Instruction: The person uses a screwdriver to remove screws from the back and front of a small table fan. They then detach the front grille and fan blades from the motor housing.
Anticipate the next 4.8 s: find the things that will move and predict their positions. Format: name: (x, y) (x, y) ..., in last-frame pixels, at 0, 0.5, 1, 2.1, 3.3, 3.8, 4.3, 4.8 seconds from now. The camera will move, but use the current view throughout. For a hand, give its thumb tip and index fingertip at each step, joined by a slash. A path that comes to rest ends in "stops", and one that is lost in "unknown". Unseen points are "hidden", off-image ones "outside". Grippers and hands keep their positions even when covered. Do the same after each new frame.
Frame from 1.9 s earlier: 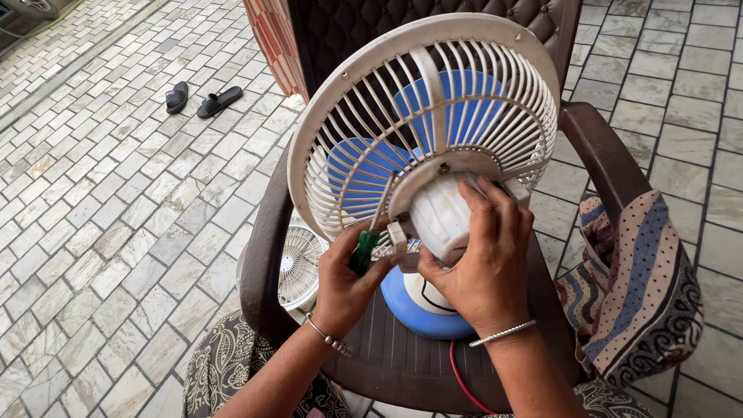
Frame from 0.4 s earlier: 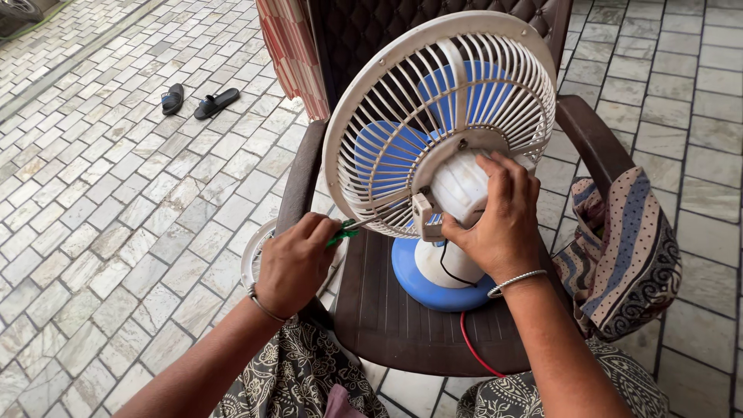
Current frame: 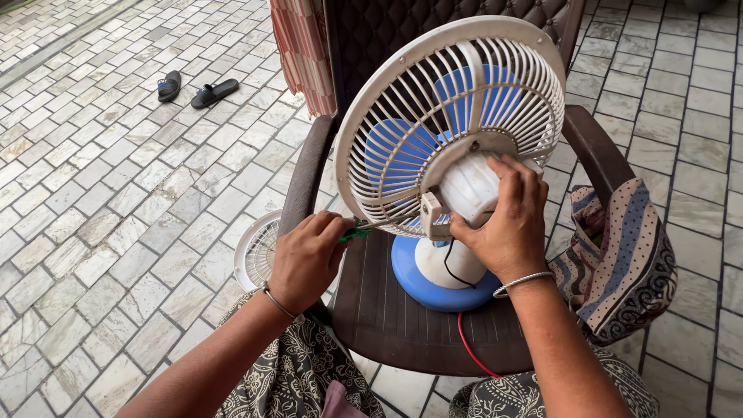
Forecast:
green-handled screwdriver: (361, 230) (361, 222) (361, 229) (364, 229) (368, 229) (370, 228) (367, 231) (375, 225)
left hand: (348, 238)/(349, 226) (350, 237)/(346, 219) (342, 247)/(346, 222) (346, 245)/(347, 225) (348, 242)/(350, 224) (346, 240)/(355, 219) (367, 255)/(348, 216) (348, 232)/(357, 212)
right hand: (456, 213)/(492, 161) (456, 216)/(491, 164) (456, 217)/(492, 164) (458, 215)/(494, 163) (448, 203)/(444, 197) stops

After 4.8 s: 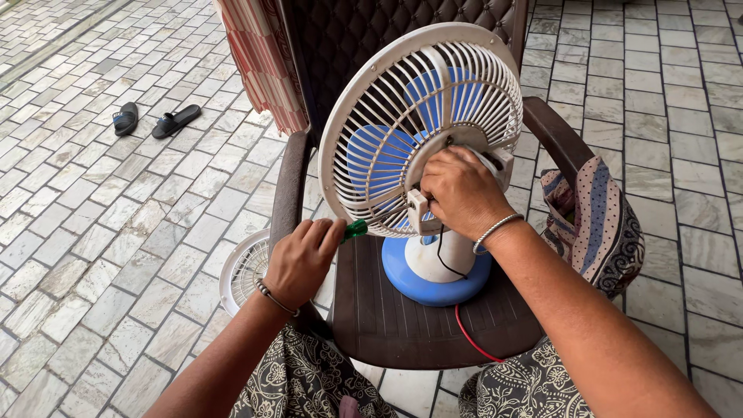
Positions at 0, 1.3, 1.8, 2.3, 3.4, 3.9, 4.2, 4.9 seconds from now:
green-handled screwdriver: (361, 228) (363, 244) (355, 228) (349, 220) (354, 232) stops
left hand: (336, 238)/(342, 218) (355, 244)/(353, 248) (352, 235)/(342, 223) (343, 230)/(334, 229) (355, 241)/(337, 235) (355, 237)/(340, 232) (357, 254)/(343, 231) (358, 243)/(342, 241)

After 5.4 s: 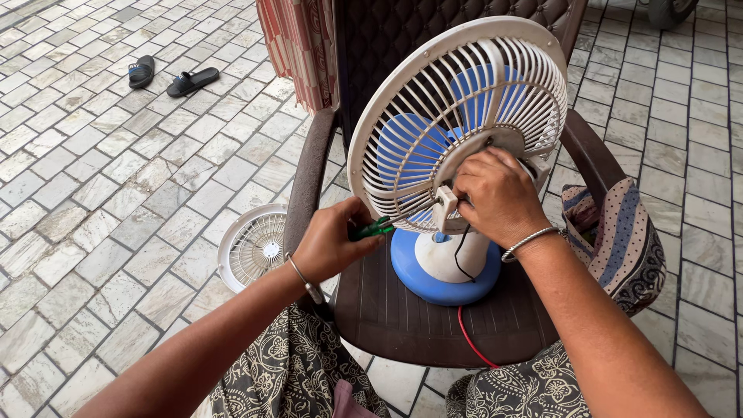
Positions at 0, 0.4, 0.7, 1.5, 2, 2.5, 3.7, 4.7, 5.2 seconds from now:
green-handled screwdriver: (382, 225) (382, 215) (392, 228) (375, 204) (418, 202) (429, 196) (423, 198) stops
left hand: (383, 239)/(367, 224) (374, 229)/(369, 207) (387, 216)/(394, 240) (355, 214)/(363, 199) (423, 210)/(417, 191) (435, 201)/(424, 194) stops
right hand: (456, 197)/(460, 195) (457, 197)/(460, 195) (456, 198)/(459, 194) (458, 198)/(451, 182) (459, 195)/(457, 184) (461, 196)/(458, 184) (455, 198)/(449, 179) (459, 196)/(457, 189) (459, 197)/(465, 193)

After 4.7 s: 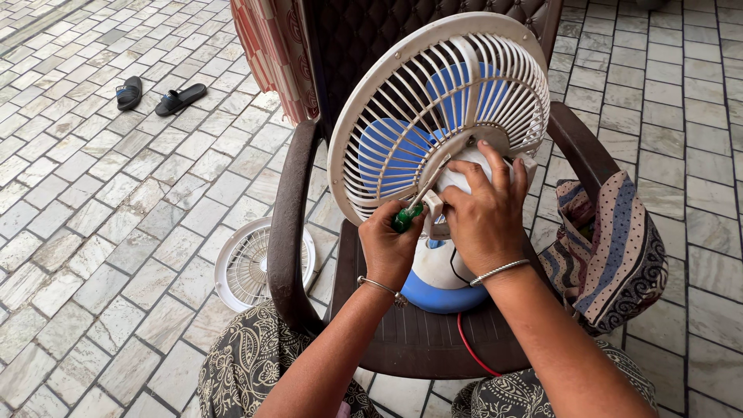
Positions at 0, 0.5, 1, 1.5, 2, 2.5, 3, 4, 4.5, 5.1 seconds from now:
green-handled screwdriver: (410, 210) (410, 210) (411, 210) (391, 205) (394, 208) (402, 211) (402, 215) (408, 213) (407, 211) (440, 189)
left hand: (424, 210)/(410, 209) (424, 209)/(412, 210) (419, 213)/(410, 204) (414, 210)/(408, 200) (416, 210)/(411, 204) (425, 218)/(413, 195) (424, 217)/(413, 200) (429, 213)/(418, 201) (428, 212)/(418, 199) (420, 203)/(427, 189)
right hand: (447, 206)/(444, 199) (447, 207)/(452, 203) (434, 301)/(441, 296) (418, 323)/(424, 324) (420, 321)/(425, 324) (425, 317)/(426, 302) (446, 212)/(438, 188) (441, 211)/(440, 200) (438, 211)/(442, 202) (431, 201)/(450, 208)

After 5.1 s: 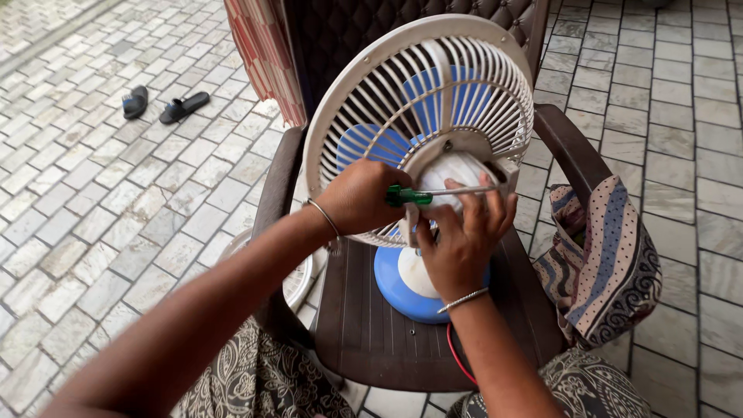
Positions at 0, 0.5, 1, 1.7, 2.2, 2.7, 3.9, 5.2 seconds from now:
white and blue table fan: (431, 165) (427, 166) (436, 170) (430, 167) (431, 162) (435, 155) (420, 163) (416, 166)
green-handled screwdriver: (421, 196) (423, 205) (381, 208) (430, 317) (487, 288) (483, 255) (426, 280) (482, 258)
left hand: (401, 210)/(409, 196) (389, 207)/(410, 203) (395, 222)/(387, 210) (376, 273)/(389, 261) (411, 236)/(400, 215) (433, 235)/(421, 214) (391, 234)/(379, 203) (405, 226)/(385, 206)
right hand: (412, 208)/(431, 215) (416, 261)/(407, 248) (425, 272)/(411, 256) (455, 342)/(453, 335) (505, 307)/(510, 298) (483, 281)/(496, 262) (425, 297)/(437, 281) (459, 259)/(484, 271)

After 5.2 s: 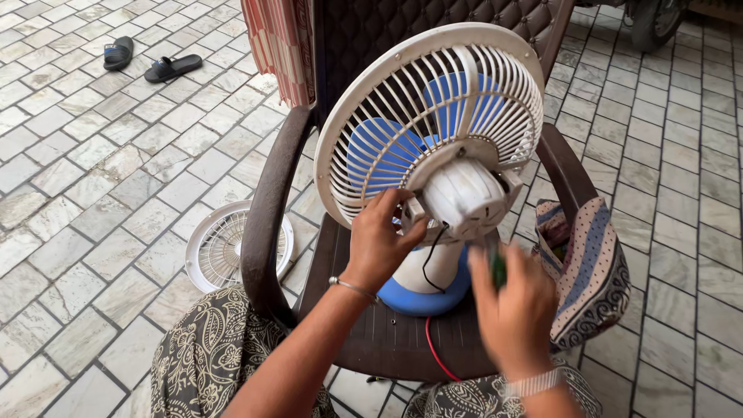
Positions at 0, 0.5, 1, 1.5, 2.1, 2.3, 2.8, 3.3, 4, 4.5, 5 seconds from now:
white and blue table fan: (439, 165) (438, 174) (440, 177) (442, 178) (442, 181) (442, 181) (442, 181) (442, 181) (447, 173) (451, 163) (453, 167)
green-handled screwdriver: (496, 260) (476, 162) (472, 172) (504, 195) (510, 245) (493, 281) (486, 303) (486, 304) (538, 208) (525, 218) (510, 230)
metal screw: hidden hidden hidden (417, 210) hidden hidden hidden hidden (402, 306) stops
left hand: (425, 220)/(409, 198) (424, 228)/(412, 202) (435, 226)/(420, 198) (421, 220)/(415, 197) (387, 250)/(388, 243) (389, 305)/(394, 301) (396, 308)/(401, 304) (396, 305)/(398, 304) (390, 123)/(348, 103) (393, 87)/(362, 72) (409, 70)/(395, 60)
right hand: (474, 258)/(494, 272) (443, 205)/(480, 170) (446, 198)/(479, 179) (481, 198)/(503, 203) (489, 251)/(506, 259) (475, 283)/(486, 295) (470, 304)/(475, 315) (472, 308)/(477, 319) (522, 206)/(516, 204) (505, 211)/(503, 200) (483, 220)/(492, 223)

